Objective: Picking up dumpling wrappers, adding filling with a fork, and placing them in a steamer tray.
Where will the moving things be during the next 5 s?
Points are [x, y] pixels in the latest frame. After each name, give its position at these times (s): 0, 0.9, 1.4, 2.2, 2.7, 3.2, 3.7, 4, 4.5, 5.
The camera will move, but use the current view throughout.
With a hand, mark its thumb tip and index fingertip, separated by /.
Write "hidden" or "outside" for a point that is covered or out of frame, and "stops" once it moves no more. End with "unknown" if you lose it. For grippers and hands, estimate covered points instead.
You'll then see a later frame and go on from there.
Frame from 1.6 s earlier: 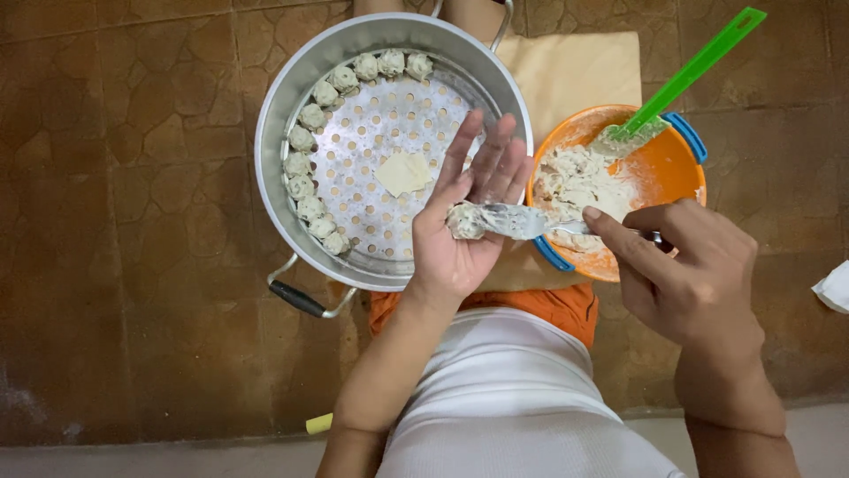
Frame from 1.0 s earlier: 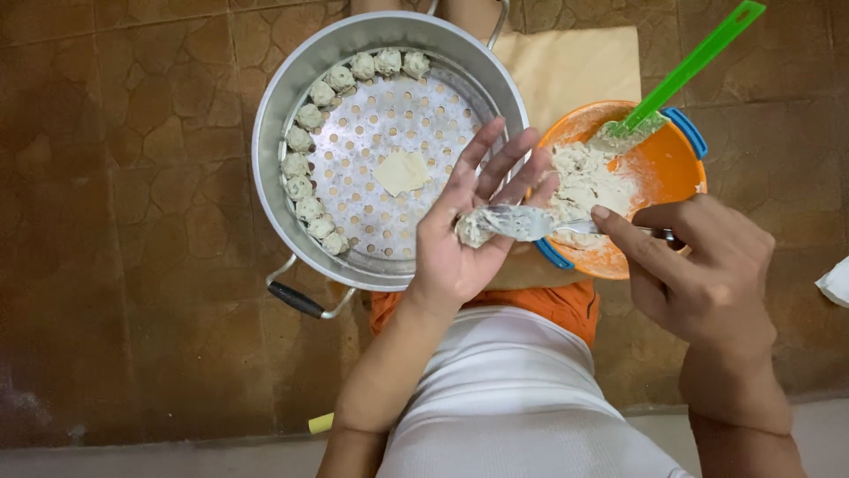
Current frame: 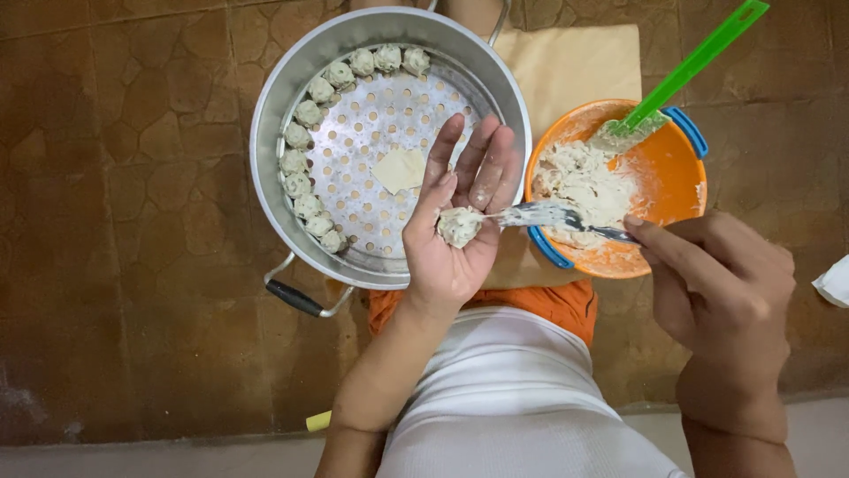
metal fork: [593, 228] [588, 231] [578, 240] [587, 232] [593, 229] [575, 233] [590, 249] [579, 244] [578, 238] [593, 236]
dumpling with white filling: [459, 226] [475, 225] [481, 227] [469, 226] [473, 232] [481, 231] [474, 232] [477, 238] [483, 228] [482, 230]
left hand: [457, 179]/[459, 126] [482, 181]/[491, 130] [491, 189]/[493, 138] [448, 173]/[477, 132] [464, 184]/[472, 136] [485, 185]/[509, 139] [468, 184]/[492, 133] [486, 197]/[496, 128] [448, 176]/[508, 123] [488, 192]/[495, 125]
right hand: [658, 229]/[632, 223] [637, 229]/[611, 223] [637, 238]/[604, 228] [634, 233]/[609, 226] [641, 228]/[619, 222] [639, 238]/[601, 227] [641, 250]/[618, 244] [639, 242]/[607, 235] [643, 239]/[604, 234] [660, 238]/[619, 230]

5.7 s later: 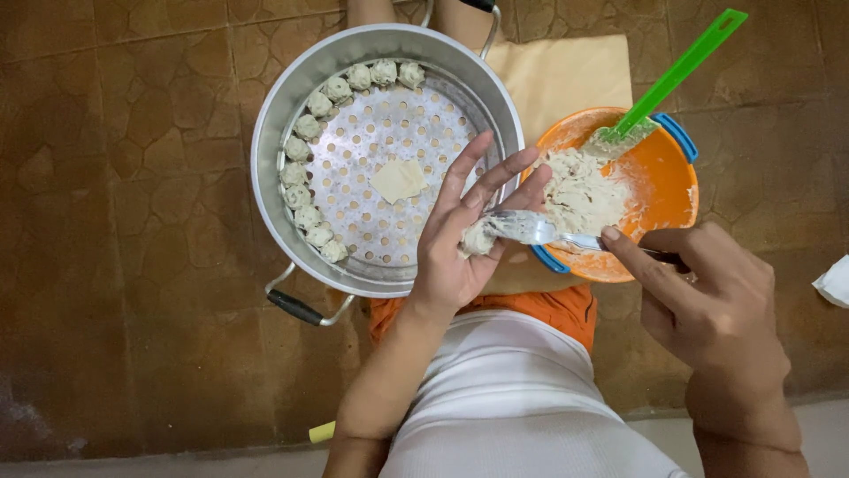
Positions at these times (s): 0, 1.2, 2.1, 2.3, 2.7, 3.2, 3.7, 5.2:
metal fork: [584, 242] [582, 235] [681, 206] [682, 204] [665, 203] [657, 185] [660, 184] [648, 187]
dumpling with white filling: [478, 238] [465, 233] [460, 214] stops
left hand: [481, 197]/[489, 141] [434, 186]/[473, 138] [428, 169]/[474, 141] [431, 180]/[469, 154] [434, 182]/[472, 158] [434, 180]/[468, 155] [435, 178]/[468, 156] [439, 181]/[474, 159]
right hand: [659, 252]/[606, 238] [653, 245]/[604, 232] [736, 239]/[710, 216] [720, 227]/[707, 207] [695, 217]/[704, 214] [680, 205]/[684, 200] [683, 205]/[677, 187] [679, 200]/[665, 183]

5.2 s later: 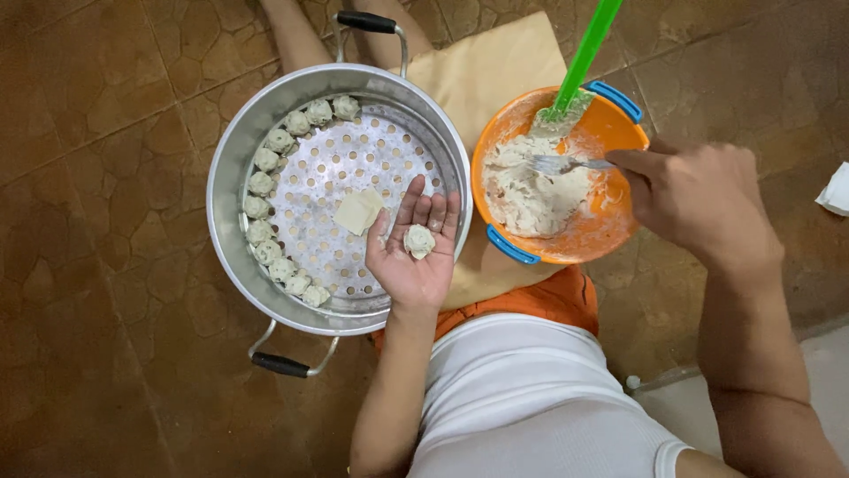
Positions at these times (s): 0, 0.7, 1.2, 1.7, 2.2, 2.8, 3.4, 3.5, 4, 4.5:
metal fork: [597, 163] [597, 159] [585, 170] [587, 168] [637, 141] [593, 155] [591, 151] [593, 150] [607, 145] [597, 170]
right hand: [630, 169]/[613, 155] [631, 167]/[627, 174] [617, 178]/[601, 168] [623, 174]/[600, 163] [682, 145]/[690, 166] [605, 155]/[633, 165] [613, 153]/[629, 153] [616, 152]/[633, 152] [633, 150]/[644, 152] [622, 168]/[638, 173]

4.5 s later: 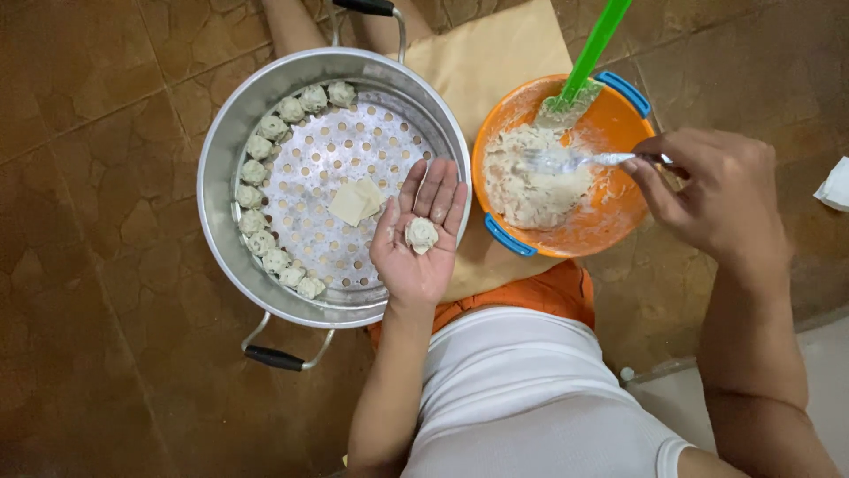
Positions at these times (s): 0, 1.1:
metal fork: [600, 159] [511, 216]
right hand: [625, 158]/[641, 163] [530, 204]/[531, 206]

